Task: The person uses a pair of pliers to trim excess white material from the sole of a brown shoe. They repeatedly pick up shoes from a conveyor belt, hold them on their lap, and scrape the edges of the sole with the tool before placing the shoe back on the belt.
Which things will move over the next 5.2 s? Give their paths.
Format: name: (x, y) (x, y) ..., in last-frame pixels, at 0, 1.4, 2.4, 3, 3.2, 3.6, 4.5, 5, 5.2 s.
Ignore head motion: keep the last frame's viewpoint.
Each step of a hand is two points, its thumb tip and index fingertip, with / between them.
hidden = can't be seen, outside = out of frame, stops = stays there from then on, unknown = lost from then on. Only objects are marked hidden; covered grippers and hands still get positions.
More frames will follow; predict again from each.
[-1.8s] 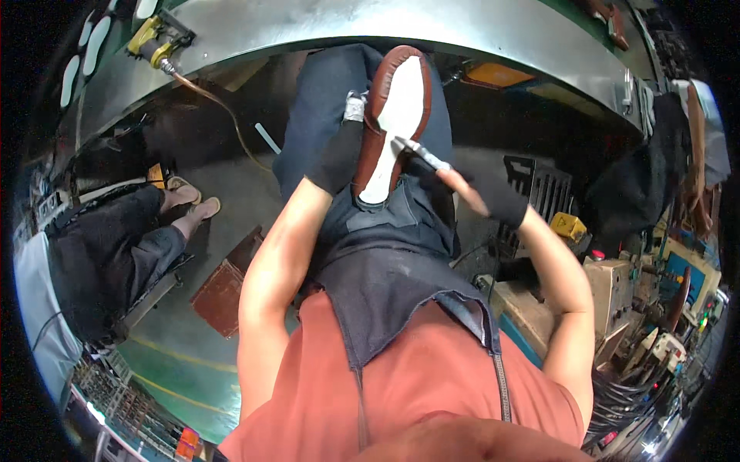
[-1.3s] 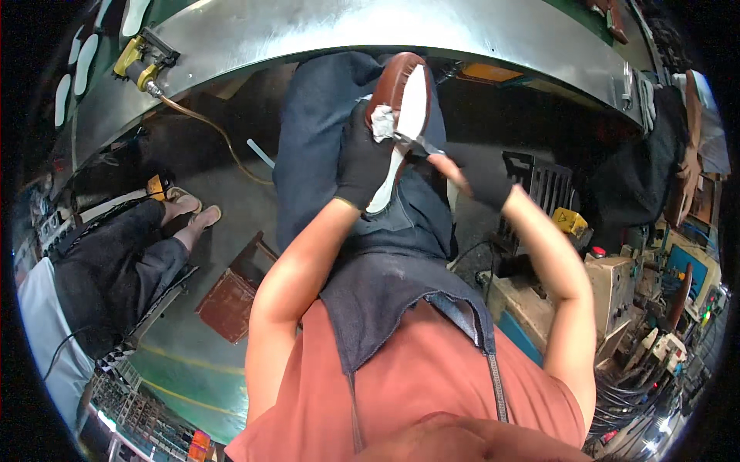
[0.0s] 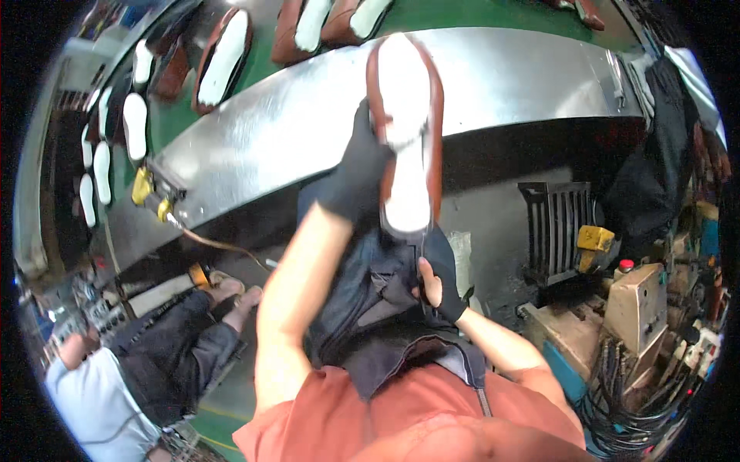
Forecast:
metal pliers: (421, 263) (436, 251) (366, 308) (397, 286) (412, 274) (420, 231) (415, 231) (416, 261) (425, 267)
brown shoe with white sole: (406, 133) outside hidden hidden hidden hidden hidden hidden hidden
brown shoe with white sole: (356, 18) (340, 274) (356, 301) (400, 330) (377, 248) (381, 261) (385, 247) (381, 250) (386, 244)
left hand: (407, 128)/(388, 106) (310, 259)/(293, 233) (346, 318)/(354, 279) (376, 305)/(372, 273) (338, 239)/(348, 221) (362, 263)/(349, 242) (368, 218)/(355, 200) (371, 286)/(366, 260) (378, 271)/(371, 256)
right hand: (420, 260)/(414, 274) (441, 263)/(427, 278) (378, 325)/(375, 318) (430, 350)/(425, 334) (408, 284)/(412, 293) (414, 218)/(420, 239) (416, 229)/(452, 242) (423, 259)/(432, 278) (435, 270)/(445, 285)

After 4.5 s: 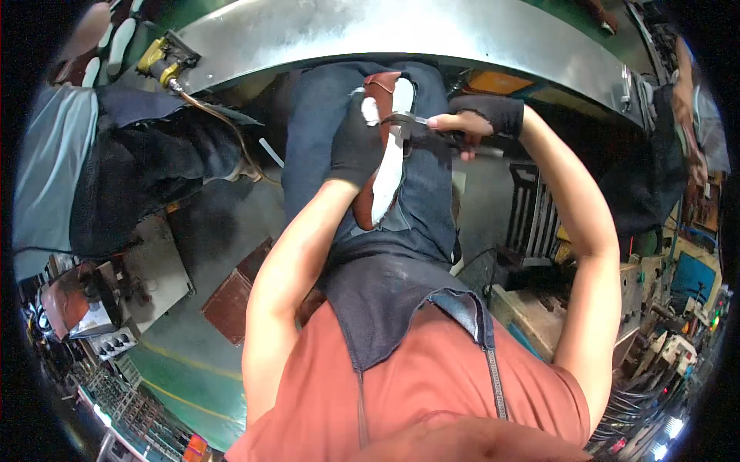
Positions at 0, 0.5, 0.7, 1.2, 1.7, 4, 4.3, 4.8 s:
metal pliers: (425, 127) (416, 167) (423, 177) (416, 178) (421, 164) (421, 131) (460, 138) (445, 158)
brown shoe with white sole: (385, 150) (380, 151) (386, 149) (382, 152) (388, 138) (400, 135) (419, 129) (399, 140)
left hand: (377, 112)/(366, 96) (364, 184)/(361, 163) (372, 173)/(367, 162) (354, 188)/(364, 178) (397, 202)/(362, 158) (381, 106)/(396, 100) (421, 120)/(397, 100) (392, 105)/(392, 101)
right hand: (428, 121)/(458, 149) (426, 161)/(429, 192) (435, 178)/(439, 203) (429, 184)/(432, 195) (426, 177)/(435, 187) (436, 149)/(451, 156) (469, 154)/(480, 160) (458, 173)/(466, 185)

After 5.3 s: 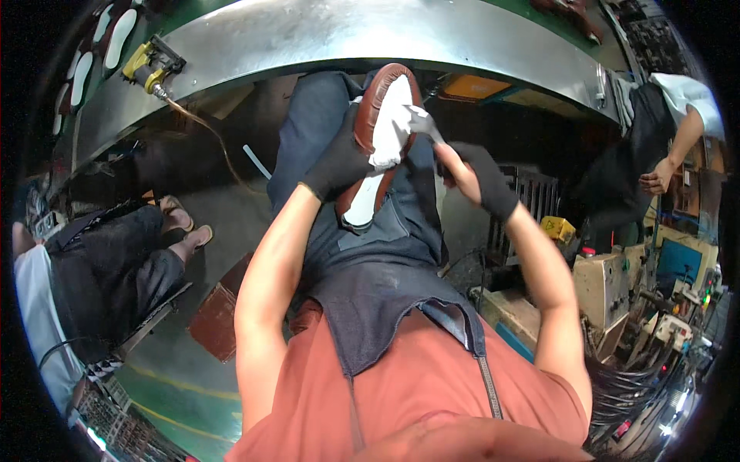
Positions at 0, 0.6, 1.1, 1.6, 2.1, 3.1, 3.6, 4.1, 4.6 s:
metal pliers: (429, 129) (413, 171) (410, 151) (421, 164) (388, 159) (394, 154) (397, 151) (404, 118) (404, 139)
brown shoe with white sole: (380, 144) outside outside outside outside hidden hidden hidden hidden
brown shoe with white sole: hidden outside outside (282, 133) (362, 140) (346, 196) (363, 134) (372, 156) (374, 155)
left hand: (404, 159)/(389, 103) outside outside (221, 122)/(222, 102) (359, 66)/(375, 78) (375, 239)/(347, 183) (317, 99)/(347, 103) (362, 171)/(344, 146) (362, 125)/(355, 117)
right hand: (440, 149)/(441, 169) (419, 176)/(404, 183) (418, 153)/(410, 148) (430, 168)/(411, 174) (404, 168)/(385, 186) (380, 290)/(370, 260) (402, 141)/(398, 174) (411, 118)/(417, 138) (411, 131)/(425, 159)

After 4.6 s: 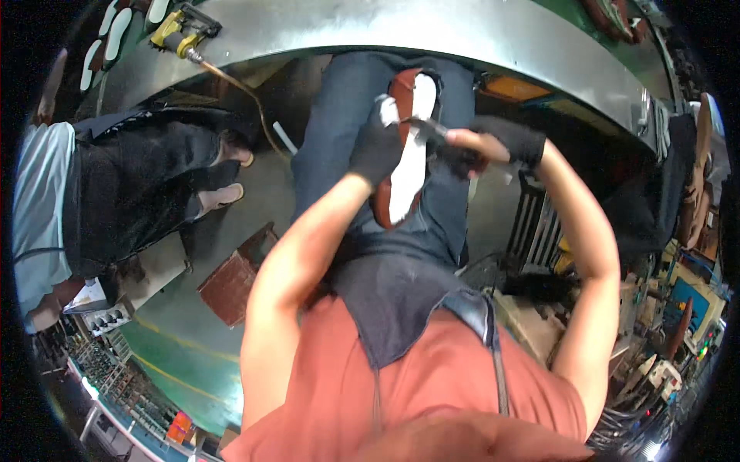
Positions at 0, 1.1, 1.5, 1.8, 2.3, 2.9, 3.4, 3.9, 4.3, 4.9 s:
metal pliers: (439, 136) (416, 184) (410, 233) (478, 200) (457, 178) (439, 171) (417, 171) (454, 137) (453, 144) (437, 172)
brown shoe with white sole: (407, 148) (403, 150) (407, 136) (362, 169) (417, 138) (413, 126) (401, 125) (428, 133) (427, 132) (404, 142)
left hand: (398, 116)/(390, 106) (395, 193)/(392, 178) (411, 188)/(385, 163) (315, 204)/(308, 159) (399, 177)/(389, 149) (400, 144)/(376, 114) (379, 118)/(386, 104) (436, 163)/(414, 106) (431, 127)/(413, 102) (379, 140)/(385, 121)
right hand: (448, 130)/(459, 160) (428, 195)/(437, 203) (414, 235)/(416, 213) (488, 221)/(495, 223) (471, 195)/(468, 206) (449, 173)/(455, 195) (425, 186)/(440, 189) (465, 154)/(475, 155) (466, 161)/(476, 160) (449, 189)/(463, 190)

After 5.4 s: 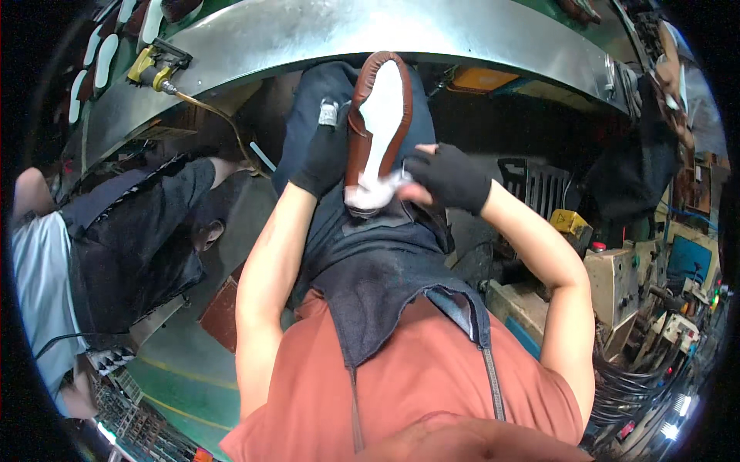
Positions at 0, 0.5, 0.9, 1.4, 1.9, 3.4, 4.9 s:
metal pliers: (391, 185) (409, 130) (432, 129) (405, 146) (410, 93) (408, 142) (393, 128)
brown shoe with white sole: (377, 132) (385, 139) (384, 135) (378, 138) (379, 144) outside outside
brown shoe with white sole: hidden hidden hidden hidden hidden outside (362, 136)
left hand: (356, 113)/(367, 108) (355, 114)/(370, 105) (387, 113)/(365, 94) (365, 86)/(384, 96) (400, 116)/(380, 98) outside (367, 61)/(368, 63)
right hand: (396, 188)/(413, 176) (422, 144)/(437, 155) (441, 140)/(463, 147) (418, 157)/(434, 160) (427, 118)/(432, 128) (415, 135)/(406, 136) (405, 127)/(381, 135)

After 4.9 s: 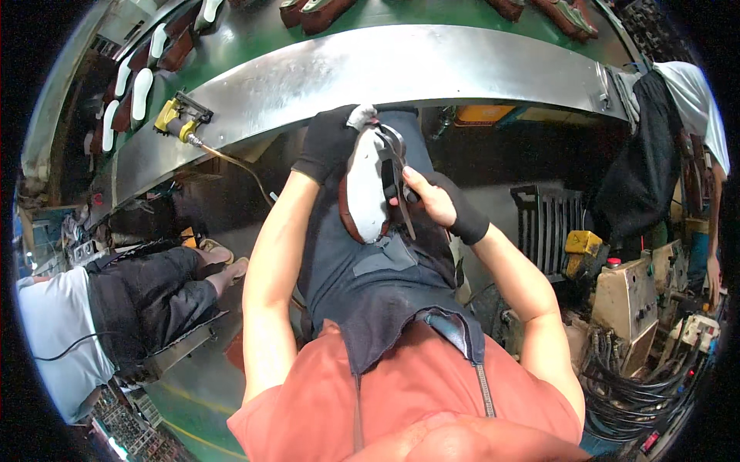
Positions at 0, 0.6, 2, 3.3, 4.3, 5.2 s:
metal pliers: (397, 173) (393, 188) hidden (385, 172) (410, 221) (424, 236)
brown shoe with white sole: (370, 182) (369, 179) (363, 248) (376, 194) (379, 195) (369, 199)
left hand: (368, 114)/(371, 114) (338, 108)/(376, 123) (401, 281)/(348, 217) (362, 205)/(366, 188) (378, 228)/(376, 214) (343, 256)/(332, 223)
right hand: (406, 172)/(387, 180) (404, 165)/(378, 179) (419, 318)/(414, 300) (397, 180)/(420, 180) (416, 220)/(424, 242) (436, 252)/(446, 252)

